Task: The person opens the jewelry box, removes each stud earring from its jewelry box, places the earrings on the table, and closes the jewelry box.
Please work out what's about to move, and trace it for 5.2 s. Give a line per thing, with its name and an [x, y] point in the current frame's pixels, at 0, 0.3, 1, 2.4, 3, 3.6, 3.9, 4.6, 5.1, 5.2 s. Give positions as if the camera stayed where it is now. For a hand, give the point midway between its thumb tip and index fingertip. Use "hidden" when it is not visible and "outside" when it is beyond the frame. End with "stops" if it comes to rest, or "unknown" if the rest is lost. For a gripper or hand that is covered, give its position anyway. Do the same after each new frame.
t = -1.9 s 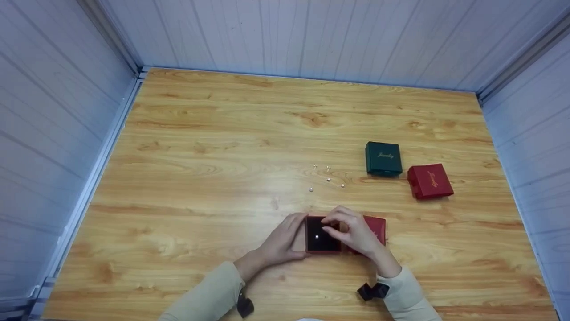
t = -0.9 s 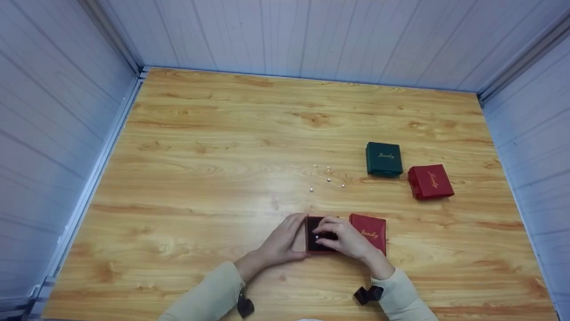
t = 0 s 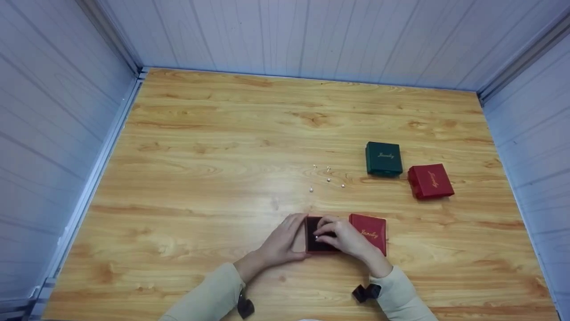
pearl stud earring: [317, 237] [317, 237] [317, 236] [321, 229] [331, 220] [343, 208] [347, 201] [352, 189] stops
right hand: [312, 236] [313, 237] [314, 237] [319, 228] [328, 219] [339, 208] [344, 201] [349, 188] stops

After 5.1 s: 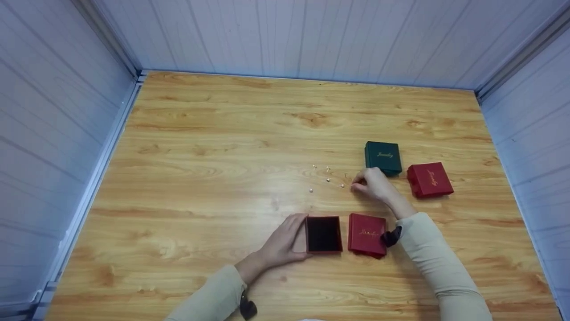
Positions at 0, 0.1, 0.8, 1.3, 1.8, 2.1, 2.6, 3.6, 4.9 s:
right hand: [349, 184] [349, 184] [350, 182] [349, 183] [352, 184] [352, 186] [349, 194] [356, 216] [355, 231]

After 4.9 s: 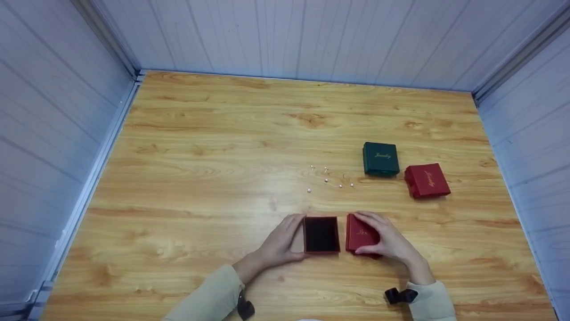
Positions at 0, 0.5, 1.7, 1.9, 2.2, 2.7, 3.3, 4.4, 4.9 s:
red jewelry box lid: [363, 235] [363, 234] [359, 228] [357, 228] [353, 230] [346, 230] [335, 229] [320, 234] [319, 234]
right hand: [353, 231] [353, 233] [352, 226] [349, 228] [345, 229] [337, 230] [326, 228] [311, 233] [310, 233]

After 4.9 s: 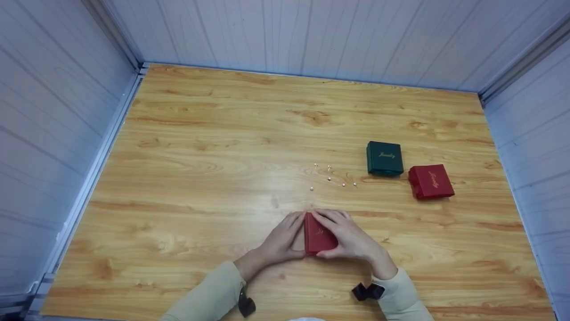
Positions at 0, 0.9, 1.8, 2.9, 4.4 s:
red jewelry box lid: [322, 233] [321, 233] [319, 233] [321, 234] [375, 216]
red jewelry box base with black lining: [322, 236] [322, 236] [320, 236] [322, 236] [374, 220]
left hand: [306, 230] [304, 229] [304, 231] [306, 230] [287, 198]
right hand: [312, 231] [311, 231] [309, 232] [313, 232] [368, 215]

